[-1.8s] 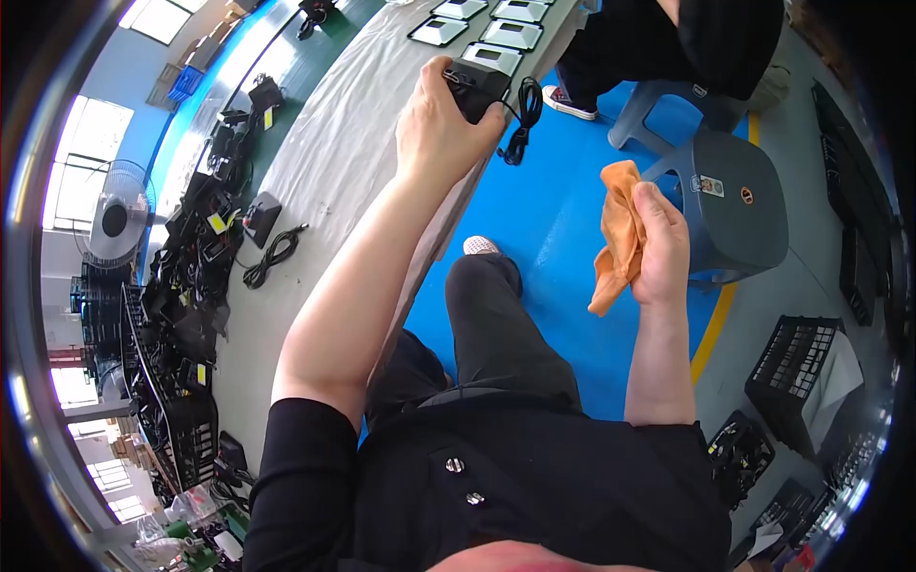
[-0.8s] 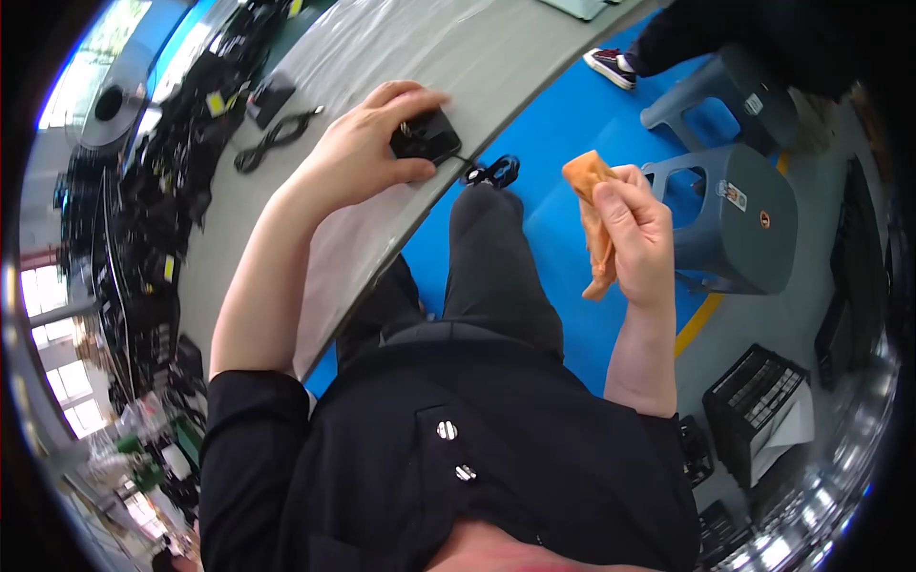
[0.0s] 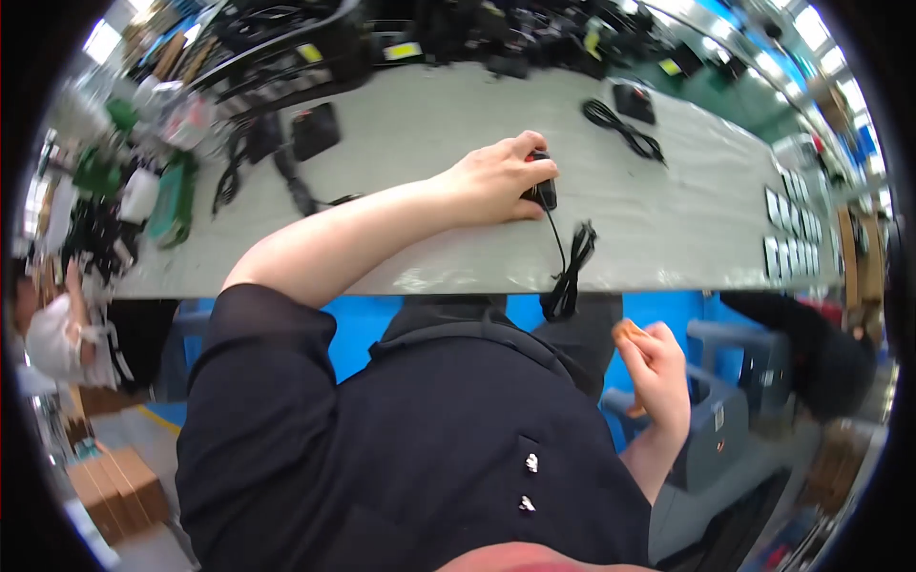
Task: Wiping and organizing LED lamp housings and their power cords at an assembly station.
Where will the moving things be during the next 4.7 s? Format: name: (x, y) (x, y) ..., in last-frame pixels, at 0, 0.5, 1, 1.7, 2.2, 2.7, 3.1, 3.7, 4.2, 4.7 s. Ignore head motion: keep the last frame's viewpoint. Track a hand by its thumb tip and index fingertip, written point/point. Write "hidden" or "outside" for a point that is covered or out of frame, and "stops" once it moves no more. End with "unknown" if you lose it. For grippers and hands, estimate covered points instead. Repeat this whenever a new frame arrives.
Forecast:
orange wiping cloth: (625, 332) (633, 324) (655, 333) (729, 271) (760, 270) (751, 299) (755, 326) (756, 362) (717, 389) (712, 383)
black corded LED lamp housing: (540, 180) (348, 109) stops
black corded LED lamp housing: (633, 102) (633, 102) (631, 103) (725, 230) (731, 256) (712, 260) (743, 300) (776, 307) (772, 252) (767, 249)
left hand: (536, 215)/(551, 175) (330, 133)/(363, 83) (630, 119)/(654, 84) (719, 179)/(737, 209) (731, 198)/(747, 233) (713, 185)/(738, 252) (757, 261)/(744, 259) (743, 318)/(798, 294) (765, 269)/(777, 228) (760, 260)/(767, 221)
right hand: (623, 343)/(620, 347) (628, 341)/(629, 337) (646, 348)/(646, 338) (704, 285)/(722, 266) (729, 289)/(751, 270) (699, 339)/(752, 294) (721, 340)/(748, 320) (783, 351)/(765, 339) (738, 380)/(724, 372) (729, 373)/(715, 367)

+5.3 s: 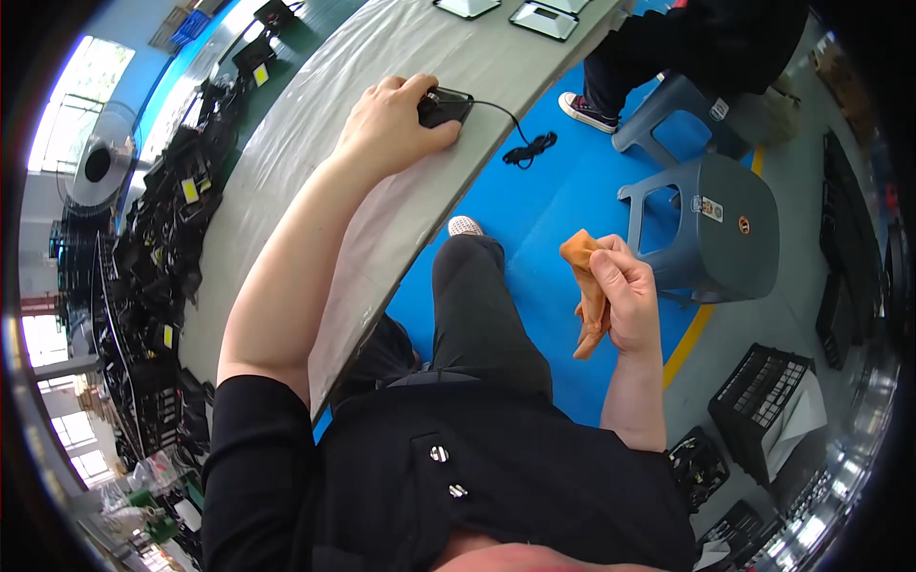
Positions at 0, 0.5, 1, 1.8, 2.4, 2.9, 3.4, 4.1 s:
orange wiping cloth: (587, 290) (407, 241) (439, 255) (384, 417) (402, 376) (437, 311) (433, 294) (512, 330)
black corded LED lamp housing: (444, 107) (355, 252) (366, 250) (214, 336) (193, 368) stops
left hand: (450, 126)/(430, 83) (365, 290)/(357, 216) (371, 280)/(349, 224) (227, 356)/(198, 323) (172, 355)/(154, 331) (160, 380)/(156, 343) (137, 364)/(132, 362) unknown
right hand: (596, 253)/(575, 268) (411, 261)/(403, 244) (421, 250)/(419, 233) (389, 436)/(390, 418) (409, 393)/(420, 387) (425, 323)/(455, 323) (430, 308)/(445, 307) (510, 342)/(518, 338)

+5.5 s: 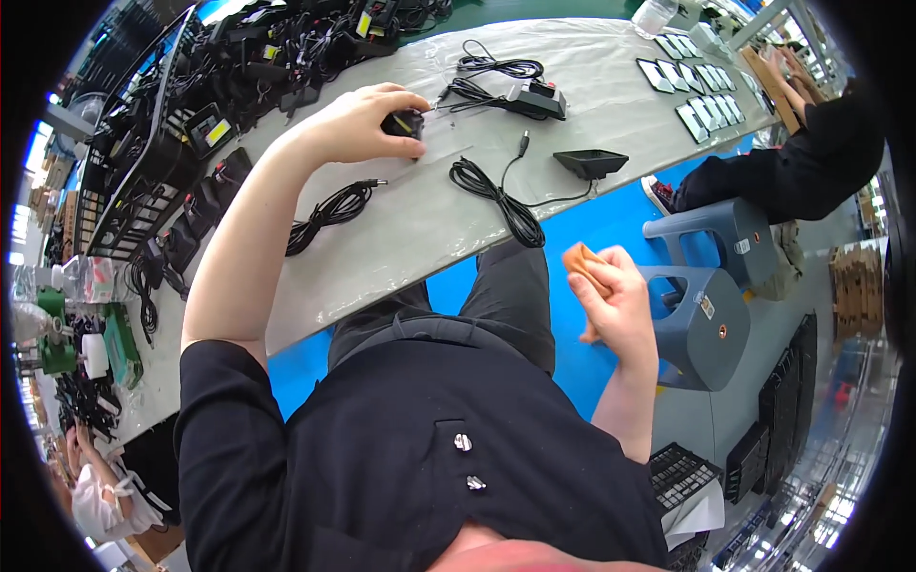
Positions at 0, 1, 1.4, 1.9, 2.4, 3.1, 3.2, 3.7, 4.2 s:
orange wiping cloth: (582, 265) (601, 243) (592, 268) (633, 190) (616, 196) (614, 272) (646, 269) (635, 286) (613, 369)
black corded LED lamp housing: (591, 163) (593, 188) (597, 192) (595, 194) (585, 201) (613, 236) (618, 253) (612, 278) (638, 324)
left hand: (415, 147)/(422, 110) (576, 222)/(582, 166) (591, 244)/(587, 152) (584, 231)/(597, 155) (581, 226)/(599, 176) (589, 276)/(591, 210) (605, 297)/(606, 227) (592, 321)/(571, 253) (592, 392)/(652, 291)
right hand: (569, 280)/(571, 268) (613, 211)/(599, 210) (636, 224)/(614, 211) (614, 205)/(618, 191) (597, 208)/(602, 200) (596, 295)/(612, 266) (602, 295)/(622, 271) (586, 322)/(610, 296) (658, 305)/(636, 302)

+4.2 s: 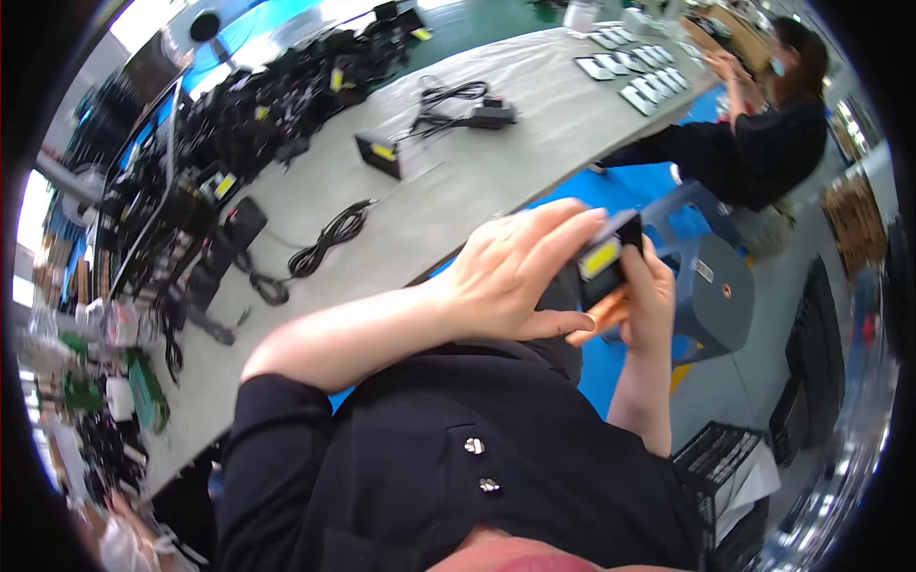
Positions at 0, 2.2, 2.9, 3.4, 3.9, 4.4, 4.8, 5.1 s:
orange wiping cloth: (604, 315) (672, 301) (615, 243) (502, 188) (422, 262) (330, 321) (392, 292) (429, 283)
black corded LED lamp housing: (605, 257) (678, 268) (581, 205) (447, 227) (397, 276) (314, 303) (291, 329) (294, 316)
white black-rimmed reflector cover: hidden (598, 119) (543, 138) stops
left hand: (583, 328)/(595, 213) (600, 152)/(612, 128) (506, 200)/(555, 108) (491, 304)/(408, 160) (437, 328)/(355, 222) (371, 366)/(288, 263) (339, 395)/(257, 264) (344, 399)/(259, 252)
right hand: (625, 245)/(606, 249) (700, 257)/(686, 257) (601, 179)/(585, 180) (504, 176)/(476, 167) (420, 318)/(411, 293) (352, 359)/(333, 342) (393, 304)/(392, 290) (426, 291)/(432, 281)

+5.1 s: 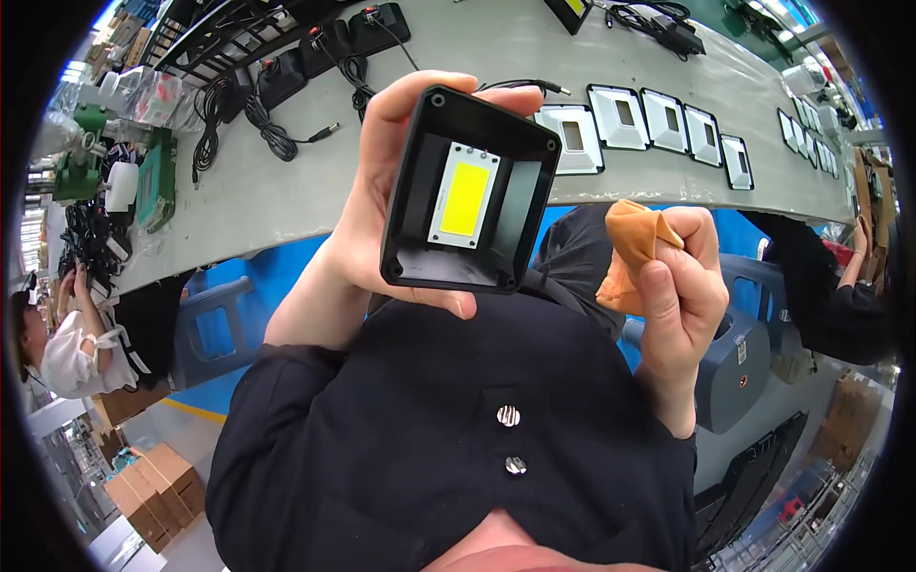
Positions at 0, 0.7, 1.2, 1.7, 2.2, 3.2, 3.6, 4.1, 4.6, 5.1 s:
orange wiping cloth: (634, 250) (675, 217) (653, 205) (680, 223) (625, 172) (600, 153) (599, 170) (595, 162) (629, 199) (611, 209)
black corded LED lamp housing: (469, 192) (514, 157) (617, 212) (546, 192) (567, 135) (559, 143) (552, 159) (549, 153) (358, 188) (218, 166)
white black-rimmed reflector cover: (571, 139) (571, 139) (571, 139) (571, 139) (571, 139) (583, 122) (574, 129) hidden hidden hidden
left hand: (469, 336)/(460, 66) (521, 226)/(531, 77) (597, 340)/(648, 117) (551, 254)/(570, 126) (554, 168)/(557, 95) (544, 170)/(547, 112) (527, 199)/(554, 130) (540, 201)/(559, 121) (367, 221)/(341, 166) (224, 192)/(203, 142)
right hand: (639, 264)/(626, 243) (656, 244)/(659, 215) (633, 256)/(643, 215) (680, 232)/(673, 219) (616, 188)/(615, 180) (588, 176)/(593, 149) (584, 187)/(590, 166) (580, 180)/(586, 163) (610, 205)/(615, 189) (591, 215)/(593, 198)

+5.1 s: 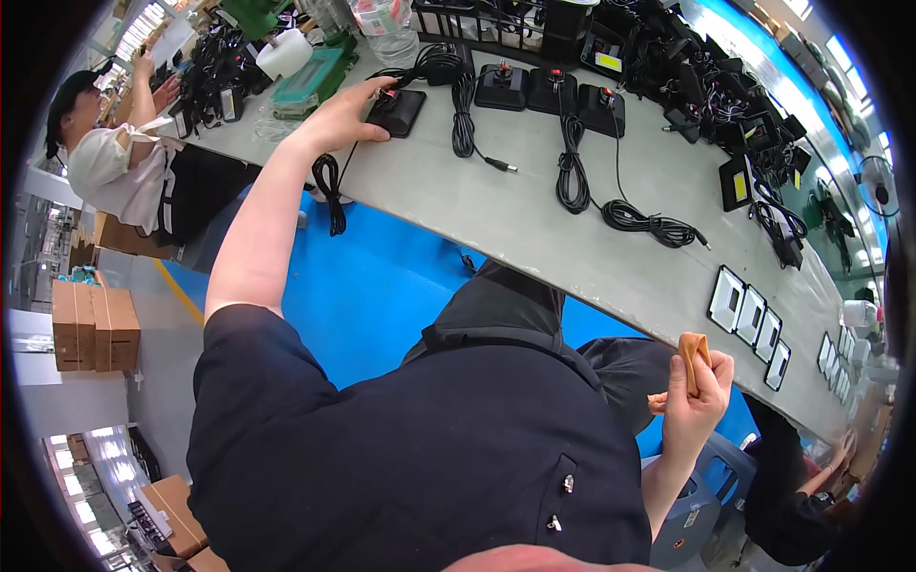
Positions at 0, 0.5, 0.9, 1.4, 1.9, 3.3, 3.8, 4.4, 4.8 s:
orange wiping cloth: (693, 360) (689, 366) (691, 369) (690, 370) (705, 421) (738, 415) (758, 447) (692, 551) hidden
black corded LED lamp housing: (736, 183) (736, 183) (736, 183) (736, 183) (789, 125) (744, 405) (747, 419) (730, 484) hidden
black corded LED lamp housing: (789, 249) (789, 249) (789, 249) (789, 249) (790, 252) (770, 250) stops
left hand: (382, 135)/(393, 77) (378, 115)/(407, 71) (337, 169)/(329, 114) (683, 181)/(706, 94) (791, 153)/(786, 115) (685, 415)/(825, 341) (686, 443)/(831, 335) (693, 402)/(777, 355) (657, 273)/(700, 225)
right hand: (678, 357)/(685, 346) (672, 367)/(682, 355) (677, 370)/(686, 358) (674, 375)/(688, 362) (692, 420)/(705, 412) (703, 436)/(731, 416) (749, 464)/(759, 435) (730, 511)/(710, 518) unknown

